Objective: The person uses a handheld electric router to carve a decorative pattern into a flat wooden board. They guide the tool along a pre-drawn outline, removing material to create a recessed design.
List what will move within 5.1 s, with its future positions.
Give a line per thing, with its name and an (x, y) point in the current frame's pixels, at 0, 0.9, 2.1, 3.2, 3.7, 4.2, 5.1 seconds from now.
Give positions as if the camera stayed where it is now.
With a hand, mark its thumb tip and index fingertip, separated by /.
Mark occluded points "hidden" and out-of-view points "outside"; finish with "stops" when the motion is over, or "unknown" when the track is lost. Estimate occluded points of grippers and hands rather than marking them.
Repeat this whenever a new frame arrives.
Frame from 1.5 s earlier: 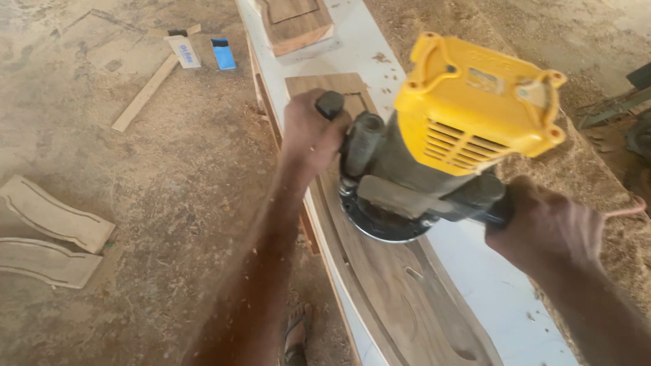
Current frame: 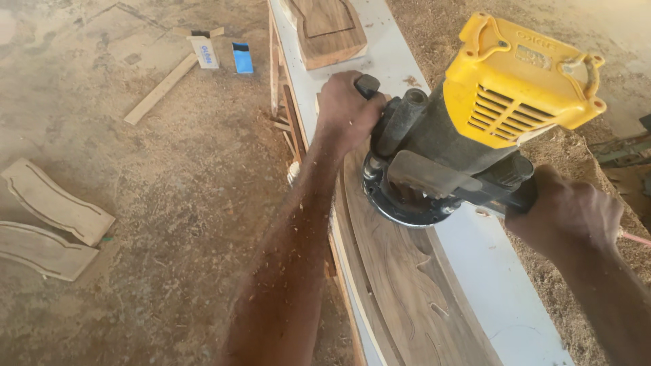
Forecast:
yellow and black electric router: (471, 127) (449, 111) (443, 116) (445, 116) (447, 121) (446, 121) (442, 114)
left hand: (381, 98)/(372, 97) (358, 90)/(349, 88) (355, 96)/(348, 96) (355, 96)/(348, 98) (354, 95)/(347, 95) (352, 98)/(347, 100) (347, 92)/(340, 88)
right hand: (522, 186)/(540, 199) (502, 169)/(513, 157) (504, 170)/(515, 159) (506, 168)/(520, 164) (504, 165)/(516, 160) (503, 169)/(516, 160) (492, 167)/(506, 153)

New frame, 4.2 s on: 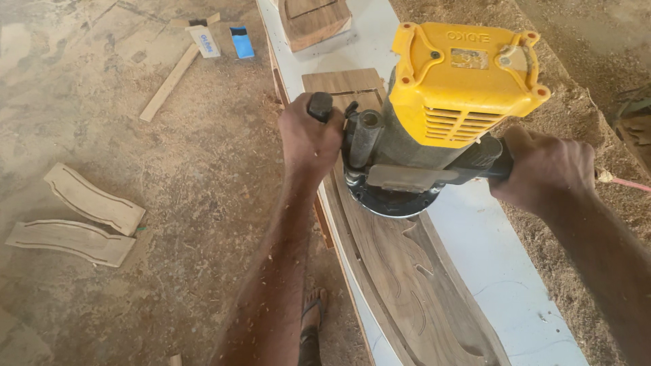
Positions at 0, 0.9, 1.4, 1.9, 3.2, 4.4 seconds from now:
yellow and black electric router: (434, 126) (430, 118) (427, 90) (424, 84) (429, 82) (444, 75)
left hand: (332, 113)/(329, 114) (328, 107)/(321, 102) (327, 85)/(321, 84) (327, 79)/(323, 81) (334, 74)/(330, 79) (345, 68)/(340, 66)
right hand: (500, 167)/(514, 158) (490, 165)/(505, 150) (491, 153)/(507, 134) (487, 143)/(501, 121) (499, 129)/(512, 139) (491, 139)/(511, 125)

